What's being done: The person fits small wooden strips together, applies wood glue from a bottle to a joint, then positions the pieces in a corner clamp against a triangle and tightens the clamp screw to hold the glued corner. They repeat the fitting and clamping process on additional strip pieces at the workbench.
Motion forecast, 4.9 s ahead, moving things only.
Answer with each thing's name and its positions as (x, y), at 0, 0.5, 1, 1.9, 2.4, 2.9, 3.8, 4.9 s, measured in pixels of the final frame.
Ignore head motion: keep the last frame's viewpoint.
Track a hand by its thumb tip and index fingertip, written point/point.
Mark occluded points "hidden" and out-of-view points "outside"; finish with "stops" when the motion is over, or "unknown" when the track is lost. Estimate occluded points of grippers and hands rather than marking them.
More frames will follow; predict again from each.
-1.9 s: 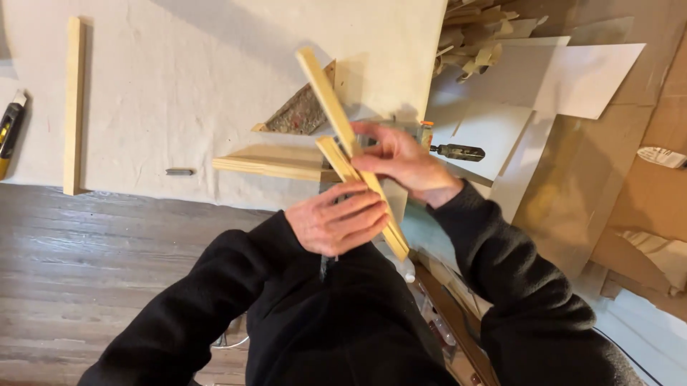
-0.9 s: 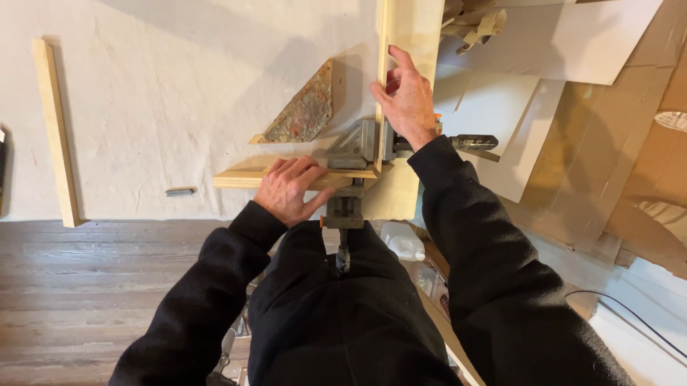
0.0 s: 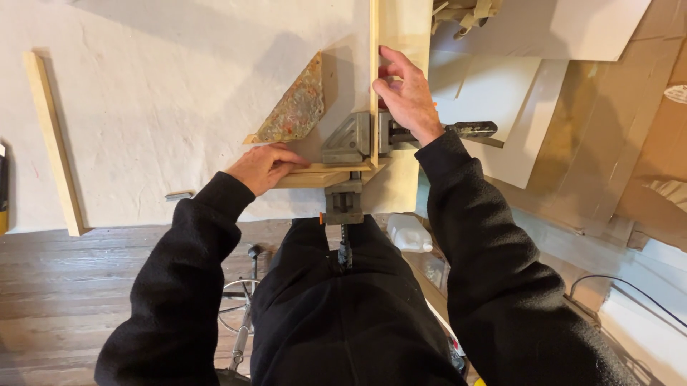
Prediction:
long wooden strip: (374, 75) (371, 76) (372, 75) (373, 76) (371, 75) (371, 74) (367, 98) (367, 98)
short wooden strip: (311, 167) (303, 163) (307, 165) (313, 168) (313, 168) (313, 168) (283, 166) (303, 164)
paint-stained metal triangle: (297, 108) (297, 108) (297, 108) (345, 122) (350, 130) (351, 134) (335, 131) (327, 128)
left hand: (293, 167)/(306, 164) (276, 137)/(280, 132) (305, 170)/(303, 169) (321, 131)/(331, 100) (330, 138)/(340, 106) (331, 141)/(341, 111) (270, 182)/(276, 152) (308, 181)/(323, 168)
right hand: (377, 83)/(382, 46) (376, 83)/(388, 44) (375, 83)/(389, 45) (376, 85)/(389, 48) (375, 80)/(386, 47) (375, 79)/(386, 45) (334, 159)/(320, 115) (328, 148)/(314, 110)

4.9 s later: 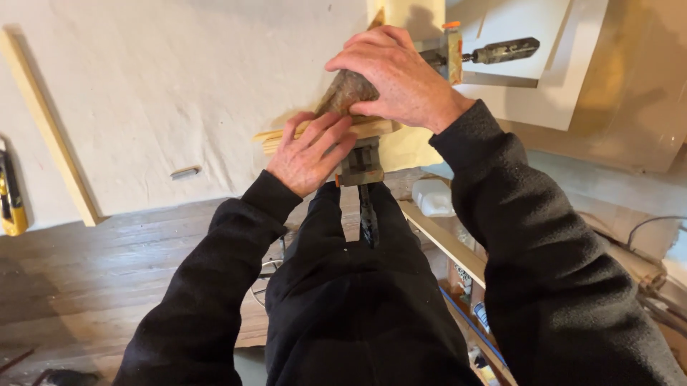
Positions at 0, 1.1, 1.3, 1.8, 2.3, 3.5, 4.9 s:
long wooden strip: (376, 13) (376, 13) (376, 13) (376, 13) (376, 13) (390, 11) (387, 5)
short wooden strip: (327, 134) (338, 134) (337, 131) (337, 133) (339, 135) (350, 130) (348, 126)
paint-stained metal triangle: (350, 88) (364, 81) (363, 78) (364, 80) (367, 83) (377, 73) (371, 70)
black clamp screw handle: (369, 223) (371, 231) (374, 226) (374, 227) (372, 229) (390, 211) (390, 211)
left hand: (335, 152)/(351, 135) (342, 147)/(349, 139) (343, 146)/(348, 140) (342, 146)/(347, 141) (345, 148)/(351, 143) (394, 136)/(405, 103) (393, 133)/(399, 111)
right hand: (353, 111)/(333, 68) (381, 225)/(366, 221) (368, 237)/(381, 220) (372, 236)/(372, 226) (380, 233)/(355, 234) outside (512, 65)/(510, 46)

